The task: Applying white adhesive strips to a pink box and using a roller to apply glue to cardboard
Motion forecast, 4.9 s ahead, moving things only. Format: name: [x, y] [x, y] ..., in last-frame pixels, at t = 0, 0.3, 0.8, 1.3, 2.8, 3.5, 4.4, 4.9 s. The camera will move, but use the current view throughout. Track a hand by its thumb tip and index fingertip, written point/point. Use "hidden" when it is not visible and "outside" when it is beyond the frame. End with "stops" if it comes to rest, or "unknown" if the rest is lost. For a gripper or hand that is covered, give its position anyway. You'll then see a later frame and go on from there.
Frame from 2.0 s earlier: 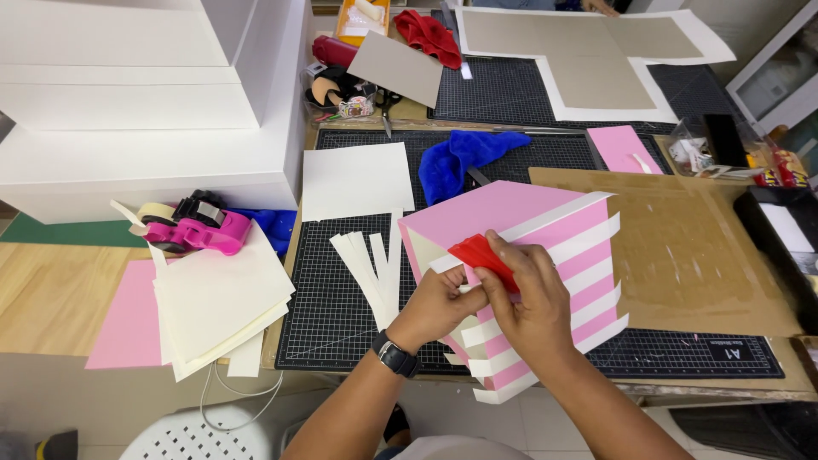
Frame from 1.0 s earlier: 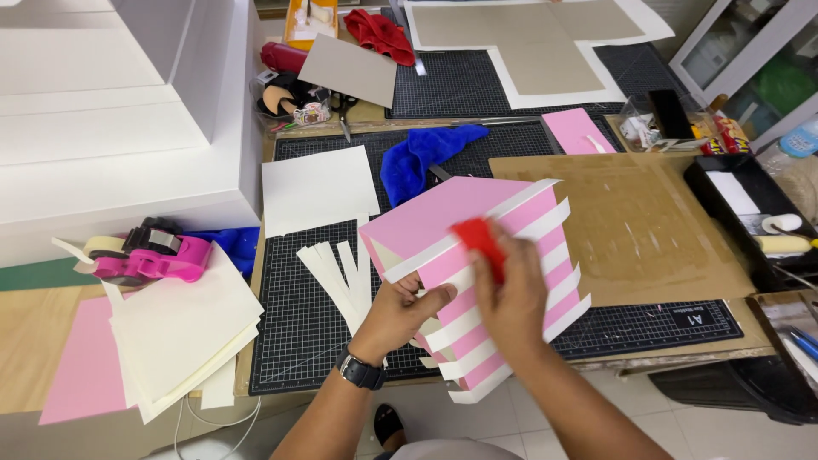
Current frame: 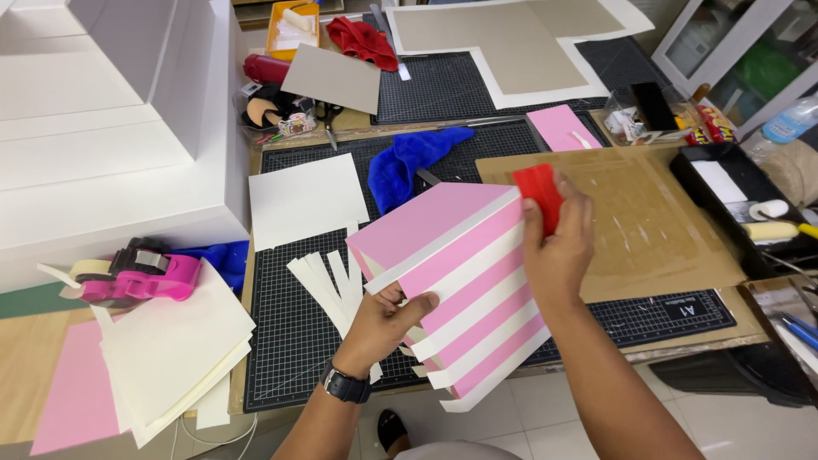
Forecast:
pink box with white stripes: [454, 284] [456, 283] [456, 285] [463, 286] [410, 220] [410, 220] [443, 225] [455, 215]
red plastic squeegee: [538, 194] [566, 185] [504, 218] [416, 277] [420, 272] [367, 181] [579, 235] [531, 296]
left hand: [438, 295]/[444, 280] [435, 295]/[440, 280] [436, 296]/[442, 281] [437, 301]/[445, 288] [337, 184]/[327, 158] [344, 164]/[366, 162] [363, 184]/[355, 156] [438, 159]/[417, 137]
right hand: [527, 201]/[554, 181] [556, 193]/[585, 173] [495, 231]/[519, 205] [422, 291]/[427, 261] [434, 280]/[414, 255] [375, 190]/[364, 170] [571, 249]/[588, 221] [527, 310]/[534, 279]

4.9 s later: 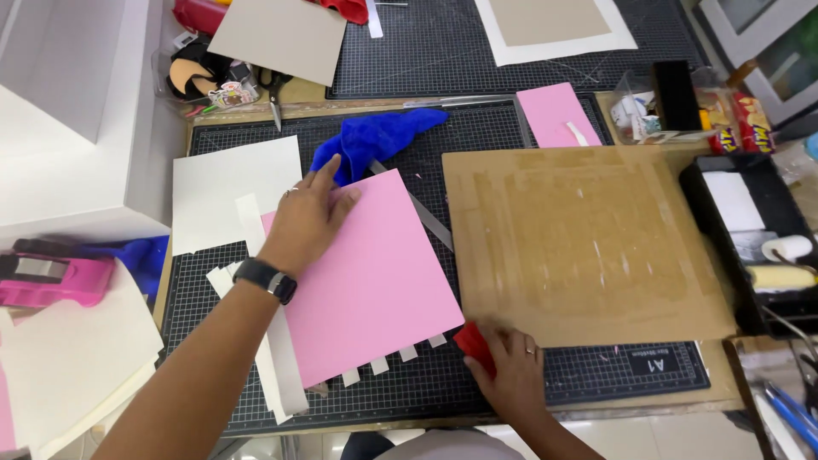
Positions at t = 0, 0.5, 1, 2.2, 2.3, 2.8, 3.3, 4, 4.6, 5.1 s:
pink box with white stripes: [358, 279] [358, 299] [348, 298] stops
steel ruler: [428, 218] [428, 218] [419, 202] [1, 390] outside outside [8, 457] [155, 401] outside [104, 435]
left hand: [355, 192]/[337, 154] [346, 218]/[326, 176] [346, 219]/[324, 169] [231, 268]/[213, 196] [219, 236]/[228, 206] [217, 188]/[221, 163] [202, 195]/[198, 169] [232, 258]/[233, 246] [198, 221]/[208, 194] [251, 204]/[248, 176]
right hand: [468, 360]/[483, 322] [426, 231]/[424, 215] [423, 224]/[425, 213] [371, 337]/[367, 303] [333, 350]/[329, 329] [323, 409]/[322, 386] [337, 417]/[337, 396] [340, 415]/[341, 404] [336, 417]/[342, 407] [327, 423]/[327, 419]

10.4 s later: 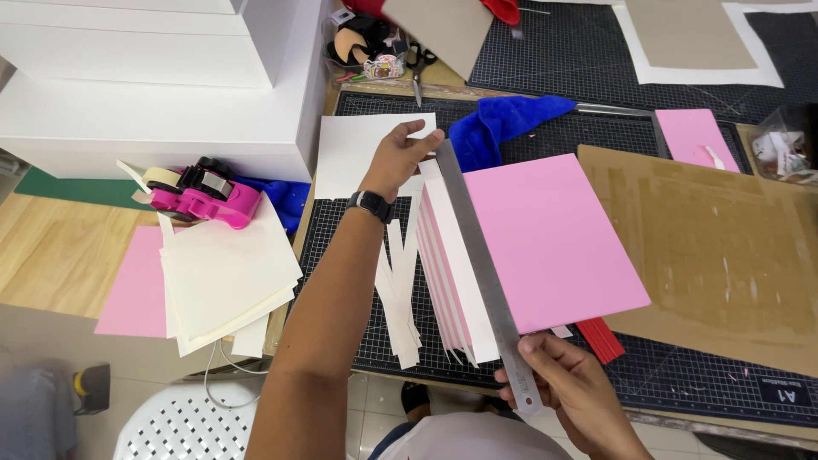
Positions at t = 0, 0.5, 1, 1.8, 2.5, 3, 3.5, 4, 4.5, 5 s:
brown cardboard sheet: [721, 261] [721, 261] [721, 261] [737, 250] [715, 249] [695, 256] [688, 252] stops
left hand: [439, 132]/[426, 124] [415, 58]/[407, 44] unknown
right hand: [527, 343]/[512, 353] [602, 379]/[604, 398] [775, 346]/[785, 345] [782, 336]/[795, 307] [778, 295]/[790, 268] [768, 243]/[763, 231] [801, 343]/[803, 335] [723, 312]/[740, 340] [688, 329]/[698, 326] [678, 329]/[685, 325]

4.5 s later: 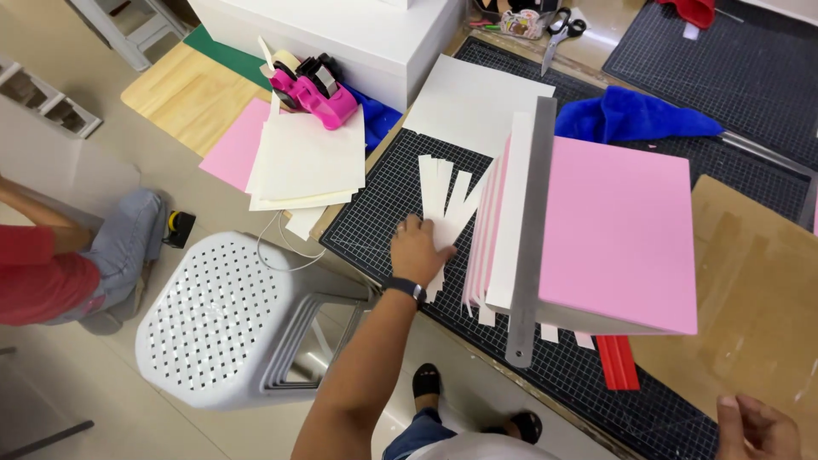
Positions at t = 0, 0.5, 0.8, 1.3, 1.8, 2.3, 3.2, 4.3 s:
white paper strip: hidden hidden hidden [436, 201] [761, 236] outside outside outside
left hand: [454, 247]/[426, 226] [438, 255]/[432, 241] [431, 255]/[430, 238] [419, 233]/[416, 215] outside/[702, 445] outside outside outside
right hand: [729, 394]/[743, 397] [716, 388]/[727, 388] [732, 407]/[741, 410] [776, 438]/[773, 437] outside outside outside outside

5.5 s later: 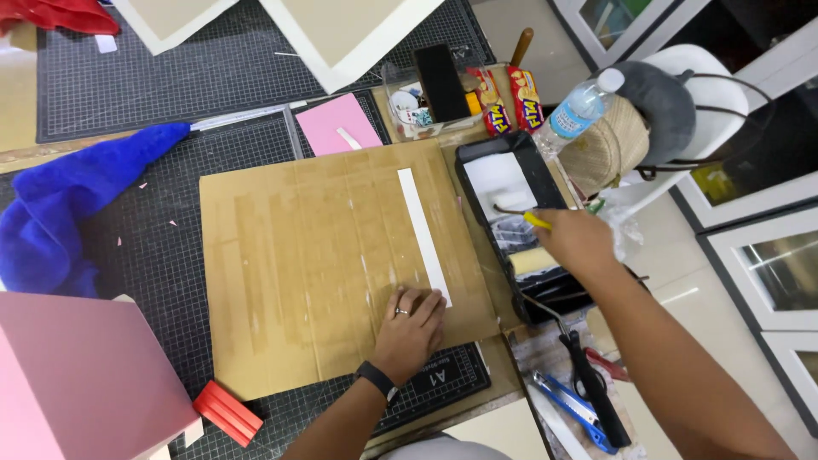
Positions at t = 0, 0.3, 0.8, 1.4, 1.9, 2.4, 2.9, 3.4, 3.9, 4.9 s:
small glue roller with yellow handle: [527, 216] [544, 244] [550, 237] [541, 217] [540, 216] [481, 282] [452, 285] [449, 284] [429, 217] [424, 199]
left hand: [442, 323]/[445, 299] [443, 323]/[445, 300] [441, 323]/[446, 299] [443, 325]/[446, 303] [442, 325]/[445, 301] [440, 327]/[444, 305] [440, 326]/[442, 306] [438, 325]/[441, 305] [438, 321]/[440, 304] [403, 170]/[411, 173]
right hand: [538, 228]/[538, 211] [556, 242]/[556, 235] [562, 232]/[559, 225] [551, 228]/[556, 220] [552, 225]/[555, 216] [501, 299]/[501, 283] [464, 304]/[462, 298] [459, 300]/[456, 294] [436, 230]/[438, 228] [430, 215]/[432, 205]

